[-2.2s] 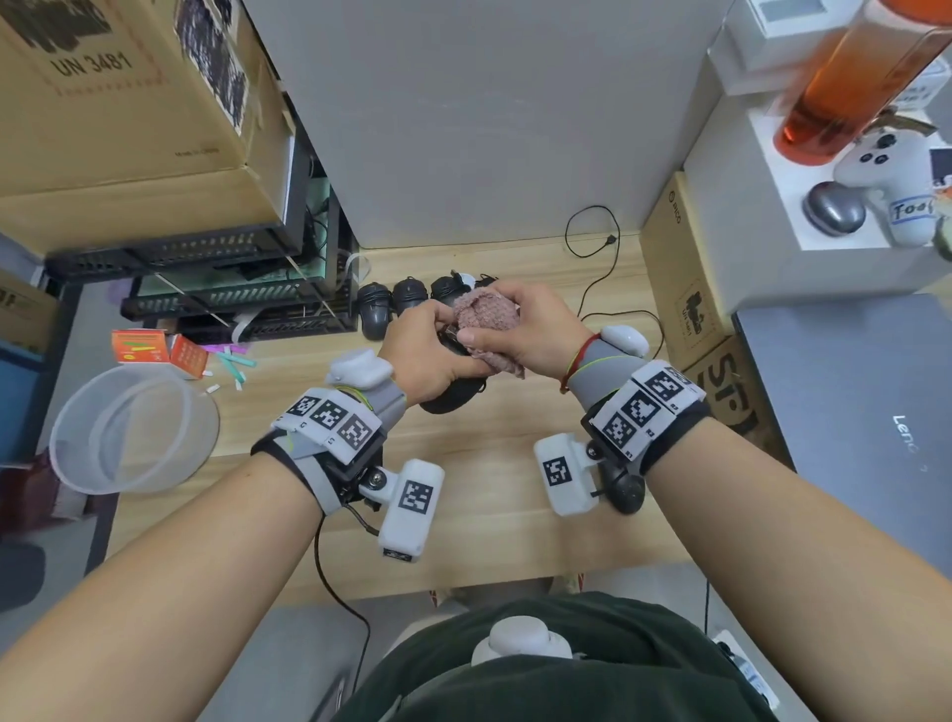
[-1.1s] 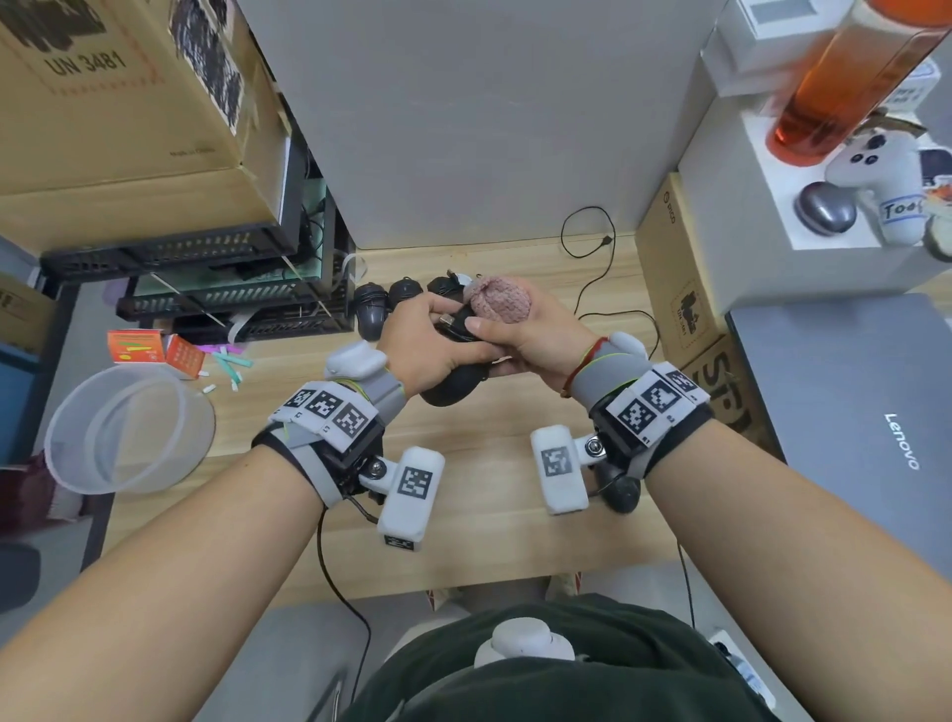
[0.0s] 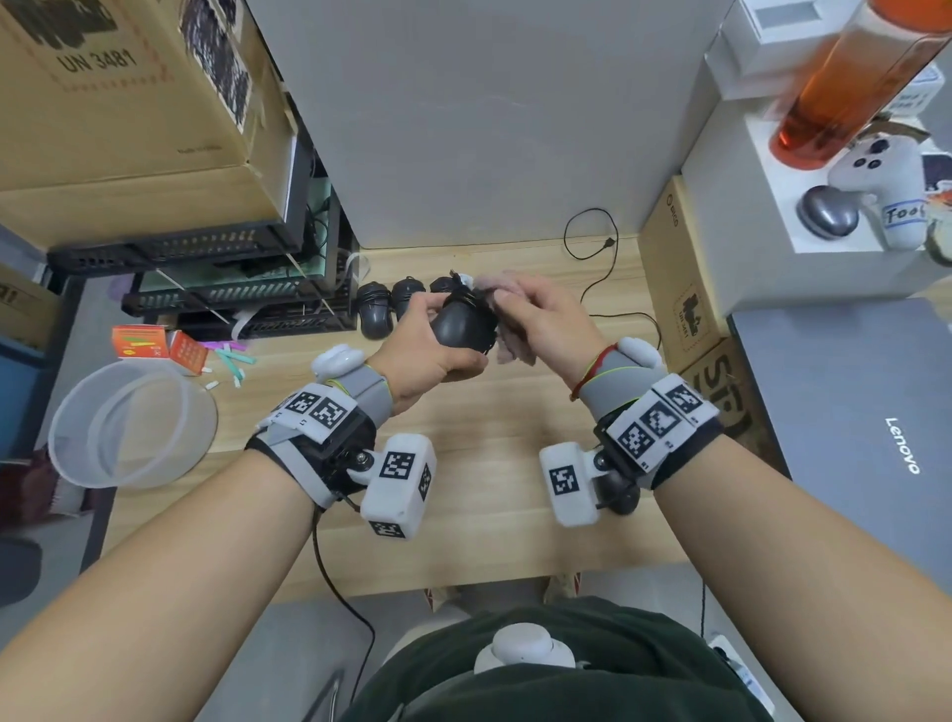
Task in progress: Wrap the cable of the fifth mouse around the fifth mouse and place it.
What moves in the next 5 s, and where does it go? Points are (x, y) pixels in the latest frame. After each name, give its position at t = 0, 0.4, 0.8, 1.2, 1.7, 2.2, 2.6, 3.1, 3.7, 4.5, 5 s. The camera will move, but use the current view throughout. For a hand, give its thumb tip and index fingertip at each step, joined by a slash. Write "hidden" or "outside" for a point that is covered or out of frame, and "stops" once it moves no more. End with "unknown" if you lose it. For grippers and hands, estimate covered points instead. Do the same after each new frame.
black mouse with wrapped cable: (463, 322) (453, 331) (454, 330) (475, 335) (477, 340) (466, 344) (415, 332) (392, 319) (466, 323) (532, 289) (528, 288)
pink cloth: (507, 325) (482, 317) (500, 336) (509, 327) (493, 317) (526, 294) (471, 350) (435, 348) (503, 464) stops
left hand: (488, 361)/(453, 306) (481, 363)/(449, 319) (494, 359)/(465, 318) (508, 370)/(487, 323) (519, 372)/(501, 350) (489, 348)/(474, 331) (428, 294)/(424, 312) (396, 272)/(390, 307) (464, 287)/(444, 307) (509, 308)/(510, 304) (495, 311)/(493, 307)
right hand: (495, 290)/(475, 285) (467, 319)/(474, 292) (499, 301)/(500, 297) (475, 295)/(485, 287) (478, 306)/(471, 308) (536, 259)/(535, 258) (438, 339)/(445, 331) (397, 331)/(403, 332) (495, 346)/(498, 361) (535, 295)/(536, 295) (527, 286)/(525, 284)

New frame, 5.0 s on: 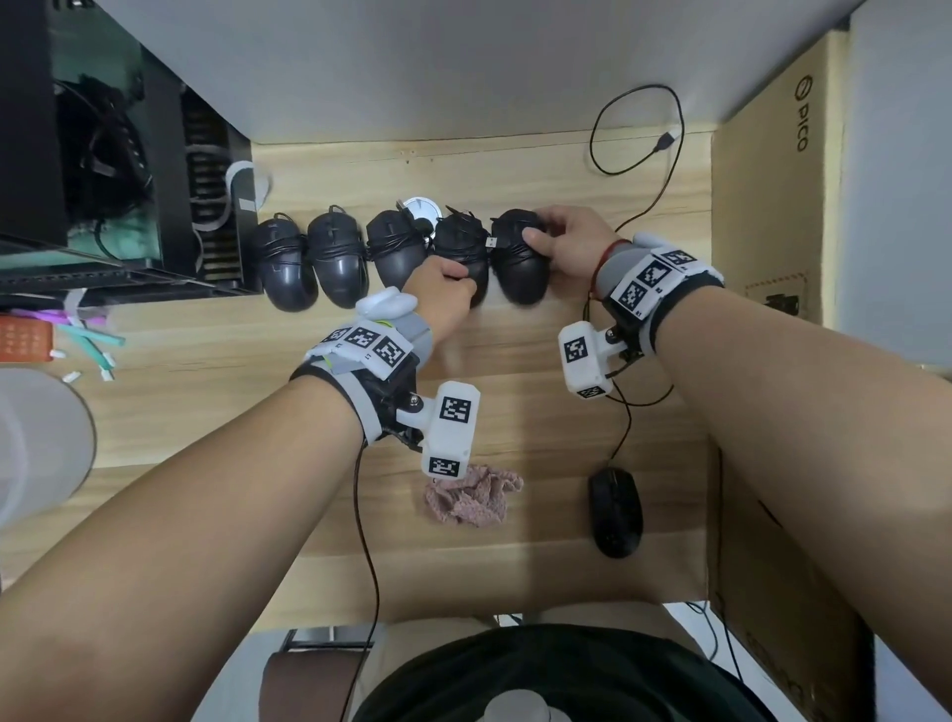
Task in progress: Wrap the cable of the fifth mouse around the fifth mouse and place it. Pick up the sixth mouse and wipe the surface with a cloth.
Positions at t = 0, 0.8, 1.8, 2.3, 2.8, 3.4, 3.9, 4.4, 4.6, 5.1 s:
black mouse with wrapped cable: (519, 258) (519, 260) (508, 325) (508, 325) (508, 325) (508, 325) hidden hidden hidden hidden
black wired mouse: (614, 511) (614, 511) (611, 490) (524, 465) (377, 493) (366, 489) (373, 459) (344, 381) (351, 416) (370, 427)
pink cloth: (473, 496) (473, 496) (473, 496) (473, 496) (473, 496) (471, 509) (398, 547) (360, 605) (426, 509) (416, 530)
left hand: (467, 280)/(465, 271) (448, 285)/(457, 284) (436, 474)/(438, 491) (434, 481)/(446, 504) (335, 475)/(395, 494) (320, 475)/(383, 494) (319, 423)/(421, 472) (241, 391)/(390, 398) (234, 397)/(386, 401) (259, 401)/(413, 414)
right hand: (520, 235)/(517, 224) (514, 263)/(545, 231) (569, 520)/(646, 484) (492, 501)/(559, 444) (432, 469)/(444, 471) (474, 503)/(483, 508) (351, 606)/(393, 621) (298, 662)/(334, 688) (375, 543)/(424, 580) (351, 576)/(401, 602)

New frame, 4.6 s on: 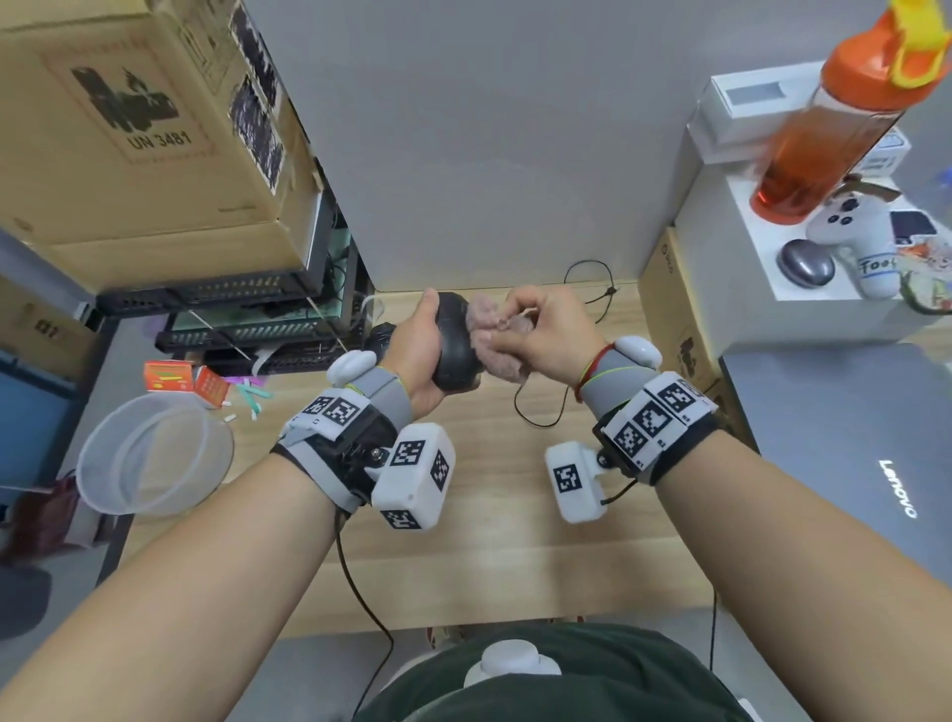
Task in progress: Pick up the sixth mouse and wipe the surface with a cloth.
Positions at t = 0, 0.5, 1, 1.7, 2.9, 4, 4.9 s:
black wired mouse: (454, 342) (463, 345) (472, 350) (470, 364) (467, 353) (482, 345) (466, 296)
pink cloth: (497, 335) (495, 334) (496, 313) (479, 322) (494, 342) (512, 303) (485, 324)
left hand: (430, 290)/(476, 317) (439, 290)/(489, 317) (473, 288)/(499, 315) (468, 308)/(493, 320) (434, 238)/(502, 330) (523, 360)/(519, 334) (453, 262)/(494, 285)
right hand: (477, 343)/(501, 331) (470, 343)/(494, 329) (474, 322)/(474, 305) (462, 332)/(453, 314) (474, 356)/(483, 339) (483, 293)/(502, 294) (464, 349)/(468, 328)

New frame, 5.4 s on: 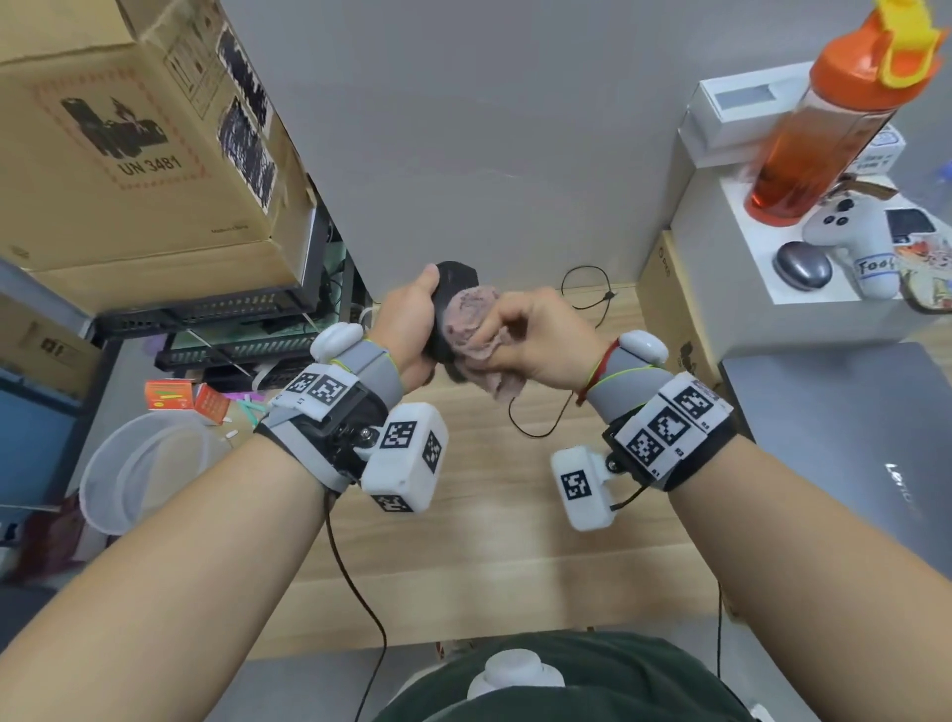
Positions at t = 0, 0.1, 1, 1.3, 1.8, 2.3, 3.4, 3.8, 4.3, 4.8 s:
black wired mouse: (449, 308) (456, 315) (442, 323) (462, 333) (470, 337) (468, 365) (462, 347) (469, 343) (462, 337) (466, 355)
pink cloth: (479, 336) (505, 324) (468, 326) (488, 315) (511, 313) (507, 314) (509, 317) (515, 328) (489, 320) (493, 305)
left hand: (432, 268)/(457, 289) (439, 268)/(459, 289) (441, 305)/(459, 312) (444, 299)/(478, 311) (458, 281)/(477, 316) (462, 292)/(476, 324) (451, 283)/(452, 327) (447, 282)/(463, 323) (469, 262)/(505, 327) (476, 283)/(504, 325)
right hand: (467, 362)/(478, 344) (490, 323)/(509, 311) (455, 361)/(451, 338) (458, 322)/(485, 304) (476, 309)/(505, 309) (470, 299)/(500, 312) (487, 329)/(492, 337) (502, 298)/(491, 321) (459, 345)/(474, 324) (476, 322)/(480, 314)

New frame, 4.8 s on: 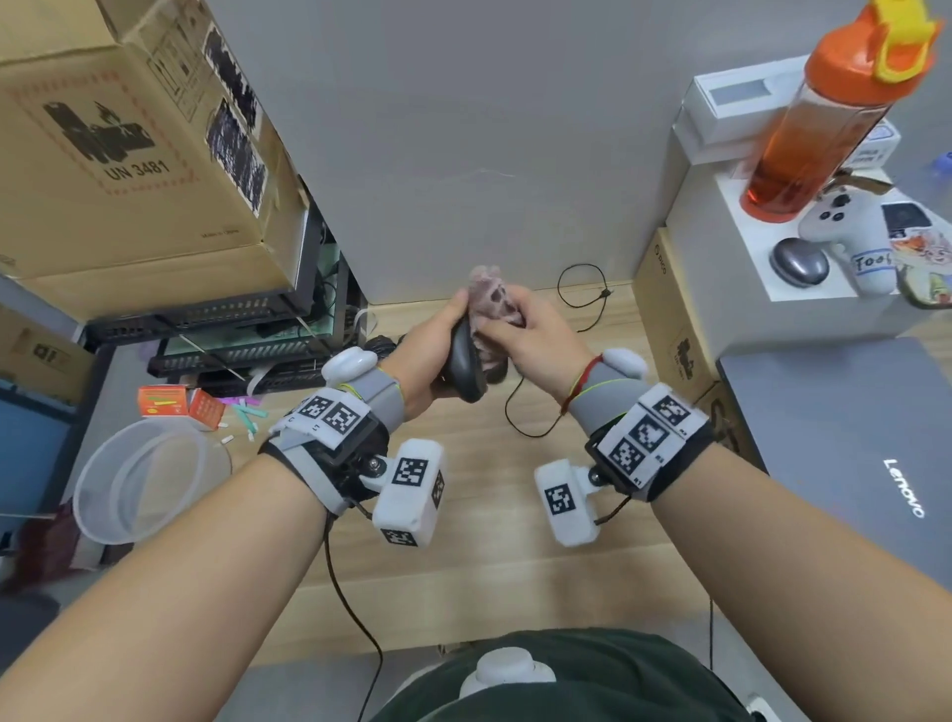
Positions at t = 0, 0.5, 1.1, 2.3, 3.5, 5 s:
black wired mouse: (464, 357) (441, 355) (430, 359) (445, 331) (419, 373) (421, 381)
pink cloth: (491, 307) (457, 316) (458, 354) (484, 361) (487, 364) (478, 355)
left hand: (473, 285)/(502, 326) (439, 288)/(465, 321) (438, 301)/(452, 323) (466, 303)/(456, 326) (459, 281)/(439, 340) (466, 279)/(464, 325)
right hand: (473, 324)/(478, 316) (456, 350)/(454, 331) (452, 376)/(450, 362) (467, 346)/(483, 365) (469, 349)/(486, 356) (463, 335)/(461, 344)

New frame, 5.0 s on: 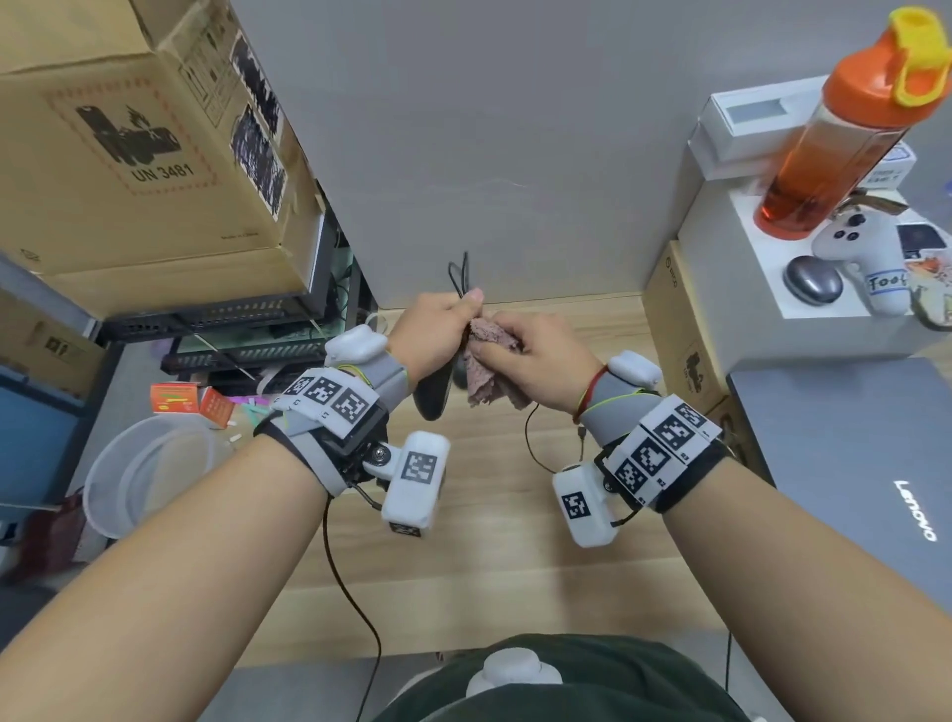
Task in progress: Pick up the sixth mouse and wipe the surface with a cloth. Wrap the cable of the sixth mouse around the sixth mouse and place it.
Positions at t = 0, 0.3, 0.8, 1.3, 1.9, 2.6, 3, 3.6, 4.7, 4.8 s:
black wired mouse: (433, 387) (420, 367) (384, 372) (439, 396) (418, 377) (397, 391) (411, 410) (406, 481) (410, 374) (410, 360)
pink cloth: (491, 363) (525, 396) (601, 413) (496, 364) (551, 419) (571, 400) (609, 413) (545, 508) (520, 569) (520, 569)
left hand: (480, 288)/(477, 333) (433, 258)/(442, 309) (414, 263)/(408, 316) (488, 283)/(477, 343) (433, 281)/(435, 321) (414, 297)/(417, 334) (429, 306)/(429, 350) (434, 392)/(432, 428) (446, 244)/(449, 316) (436, 230)/(438, 301)
right hand: (477, 342)/(474, 351) (515, 379)/(537, 395) (605, 382)/(606, 401) (484, 337)/(510, 356) (537, 397)/(556, 414) (563, 380)/(559, 384) (611, 396)/(613, 399) (548, 514)/(548, 482) (475, 304)/(455, 359) (468, 306)/(447, 357)

